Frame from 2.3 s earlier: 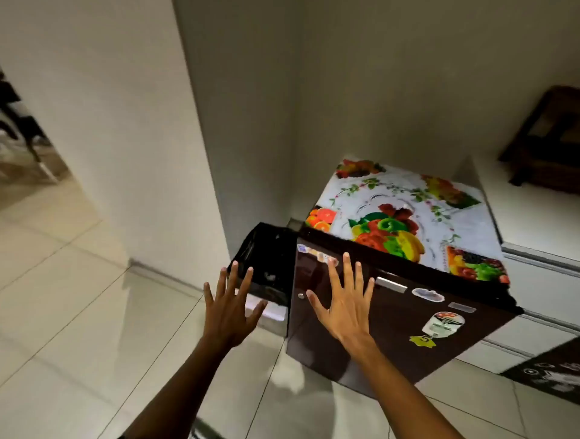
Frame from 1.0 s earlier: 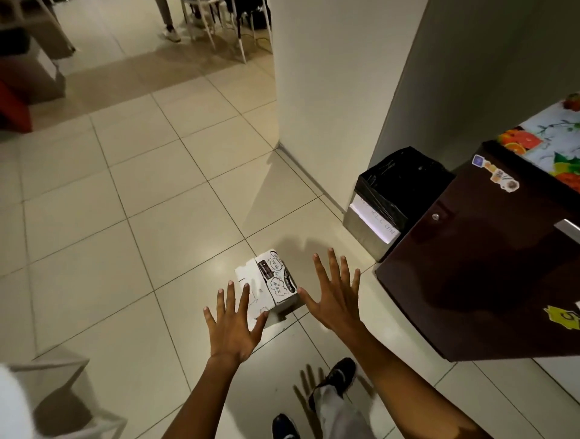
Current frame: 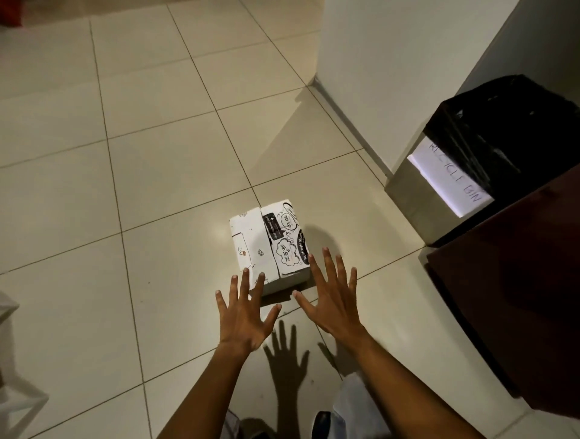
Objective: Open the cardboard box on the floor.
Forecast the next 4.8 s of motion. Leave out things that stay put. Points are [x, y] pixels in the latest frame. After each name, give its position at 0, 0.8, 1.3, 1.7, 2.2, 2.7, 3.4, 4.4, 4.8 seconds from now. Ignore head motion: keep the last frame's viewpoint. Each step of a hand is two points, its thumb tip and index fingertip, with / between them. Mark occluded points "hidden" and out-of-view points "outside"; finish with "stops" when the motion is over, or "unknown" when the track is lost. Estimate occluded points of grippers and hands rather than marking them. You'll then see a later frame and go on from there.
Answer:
cardboard box with white printed flaps: [270, 249] [270, 249] [270, 249] [268, 248] [270, 249] [268, 248] [272, 252] [273, 260] [273, 264]
left hand: [278, 302]/[260, 271] [275, 290]/[259, 260] [271, 258]/[256, 236] [270, 237]/[255, 219] [275, 236]/[256, 216] [258, 238]/[248, 223] [243, 261]/[231, 242] [260, 267]/[257, 289] [259, 270]/[259, 284]
right hand: [294, 293]/[313, 254] [281, 276]/[296, 249] [275, 253]/[291, 230] [269, 243]/[287, 219] [271, 242]/[287, 220] [277, 231]/[285, 220] [314, 235]/[314, 227] [301, 270]/[301, 269] [299, 271]/[296, 270]

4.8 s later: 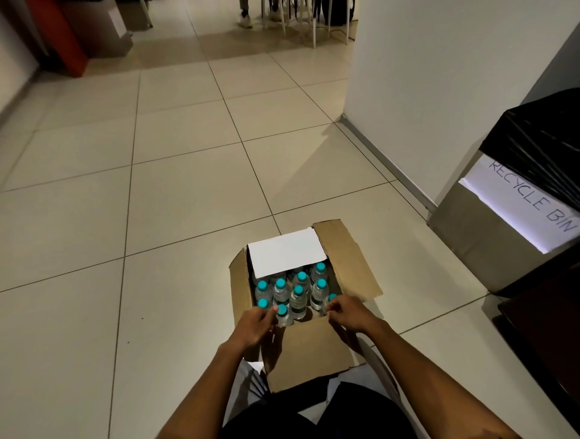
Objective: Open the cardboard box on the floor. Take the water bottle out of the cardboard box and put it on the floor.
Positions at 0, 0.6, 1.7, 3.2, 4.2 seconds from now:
small water bottle with teal cap: hidden hidden [261, 252] [263, 259] [296, 226]
small water bottle with teal cap: hidden hidden [278, 247] [280, 251] [336, 213]
left hand: [277, 306]/[276, 326] [272, 286]/[268, 278] [261, 255]/[256, 232] [260, 265]/[259, 247] [296, 218]/[288, 212]
right hand: [329, 313]/[325, 311] [314, 277]/[307, 274] [306, 241]/[303, 218] [285, 255]/[279, 245] [337, 207]/[336, 195]

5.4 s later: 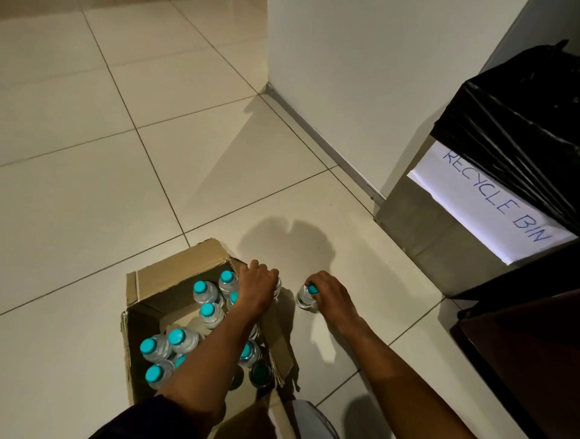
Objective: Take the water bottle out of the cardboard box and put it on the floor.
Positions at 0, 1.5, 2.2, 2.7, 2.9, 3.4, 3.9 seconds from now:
small water bottle with teal cap: [275, 288] [289, 265] stops
small water bottle with teal cap: [213, 315] [213, 320] [193, 308] [253, 292] [297, 308] [300, 323] [297, 324]
small water bottle with teal cap: hidden [222, 317] [209, 314] [284, 302] [327, 303] [343, 313] [334, 318]
left hand: [271, 283]/[270, 271] [206, 326]/[207, 300] [185, 302]/[174, 292] [253, 283]/[237, 272] [300, 302]/[286, 289] [303, 317]/[297, 303] [298, 321]/[293, 304]
right hand: [310, 303]/[307, 288] [240, 314]/[235, 301] [218, 293]/[214, 271] [279, 267]/[281, 244] [321, 278]/[325, 257] [337, 313]/[341, 290] [333, 319]/[334, 300]

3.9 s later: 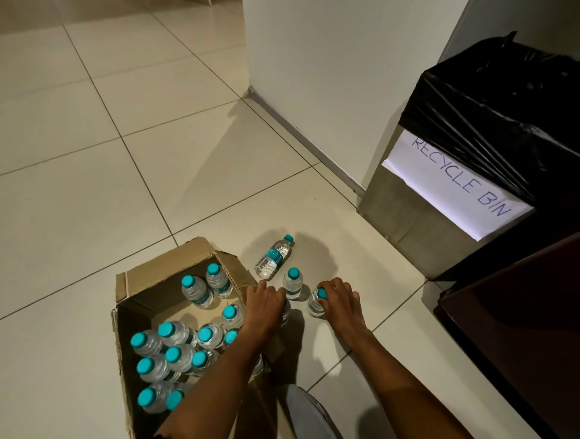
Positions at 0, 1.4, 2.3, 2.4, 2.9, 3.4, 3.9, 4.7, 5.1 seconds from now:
small water bottle with teal cap: [275, 257] [272, 254] [263, 253] stops
small water bottle with teal cap: [284, 310] [298, 300] [298, 300] [298, 300] [298, 300] [308, 290] [312, 299] [309, 320] [301, 313]
small water bottle with teal cap: [318, 301] [310, 290] [310, 290] [310, 290] [310, 290] [372, 347] [362, 351] [343, 326] [324, 311]
left hand: [284, 306]/[279, 291] [261, 271]/[250, 257] [257, 280]/[243, 272] [258, 280]/[245, 273] [277, 283]/[270, 279] [319, 313]/[314, 297] [313, 315]/[300, 287] [318, 332]/[314, 313] [303, 321]/[301, 295]
right hand: [318, 304]/[319, 286] [278, 248]/[275, 241] [263, 246]/[257, 238] [264, 246]/[257, 239] [311, 236]/[310, 226] [379, 349]/[379, 334] [377, 358]/[369, 341] [345, 337]/[353, 316] [328, 321]/[322, 295]

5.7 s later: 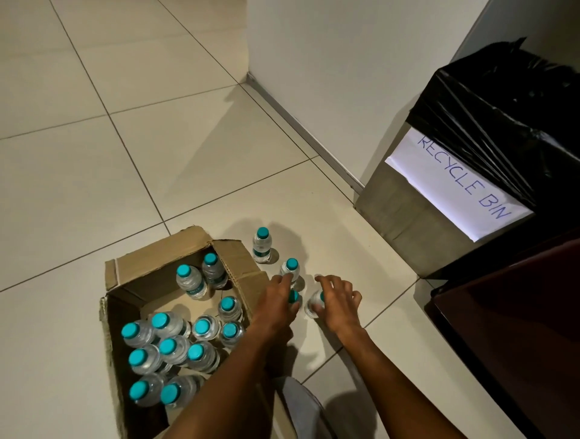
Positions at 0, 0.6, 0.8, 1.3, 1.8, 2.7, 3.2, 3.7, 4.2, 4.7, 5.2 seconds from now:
small water bottle with teal cap: [207, 328] [205, 330] [208, 331] [200, 326] [215, 295] [304, 334] [300, 335] stops
small water bottle with teal cap: [232, 333] [226, 335] [227, 336] [223, 334] [257, 297] [329, 336] stops
small water bottle with teal cap: [204, 357] [204, 357] [204, 357] [204, 357] [204, 357] [204, 357] [204, 357] [204, 357] [205, 362] [220, 325] [287, 338]
small water bottle with teal cap: [247, 352] [247, 352] [247, 352] [247, 352] [247, 352] [247, 352] [247, 352] [245, 356] [241, 357] [240, 337] [316, 338]
left hand: [300, 301]/[294, 272] [207, 321]/[205, 304] [215, 321]/[209, 317] [205, 325]/[199, 315] [220, 283]/[208, 274] [315, 339]/[312, 321] [312, 335]/[306, 319] [218, 344]/[214, 325] [206, 362]/[204, 334] [222, 315]/[213, 300] [299, 324]/[285, 309]
right hand: [312, 300]/[317, 274] [224, 341]/[219, 313] [235, 357]/[222, 323] [220, 335]/[216, 311] [255, 293]/[258, 270] [331, 338]/[331, 322] [328, 328]/[329, 311] [244, 353]/[234, 332] [244, 364]/[236, 348] [233, 330]/[237, 315] [301, 322]/[317, 316]

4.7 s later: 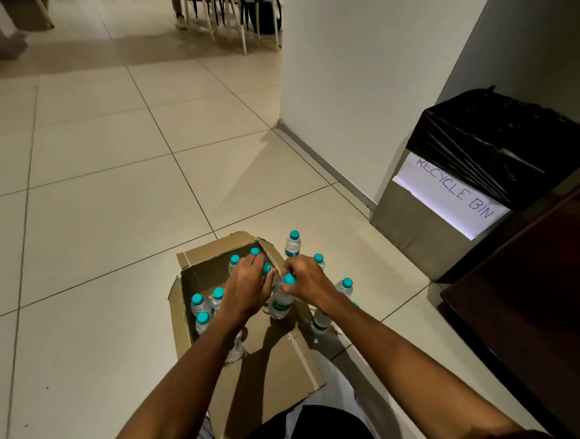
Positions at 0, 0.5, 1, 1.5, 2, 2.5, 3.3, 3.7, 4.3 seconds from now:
small water bottle with teal cap: [269, 285] [319, 285] [344, 329] [335, 342] stops
small water bottle with teal cap: [283, 297] [340, 290] [364, 333] [359, 336] stops
small water bottle with teal cap: [235, 265] [235, 265] [235, 265] [235, 265] [235, 265] [235, 265] [244, 289] [251, 249] [296, 257]
small water bottle with teal cap: [268, 295] [268, 295] [268, 295] [268, 295] [268, 295] [266, 299] [265, 305] [274, 255] [338, 238]
left hand: [273, 273]/[267, 263] [328, 270]/[318, 262] [355, 324]/[349, 316] [338, 344]/[340, 325] [327, 312]/[325, 306] [244, 283]/[243, 265] [244, 286]/[241, 276] [258, 228]/[243, 227] [301, 246]/[290, 239]
right hand: [279, 286]/[282, 276] [329, 274]/[340, 270] [357, 322]/[364, 318] [357, 336]/[360, 329] [335, 294]/[334, 287] [270, 293]/[259, 271] [269, 306]/[259, 287] [273, 239]/[275, 229] [339, 225]/[341, 219]

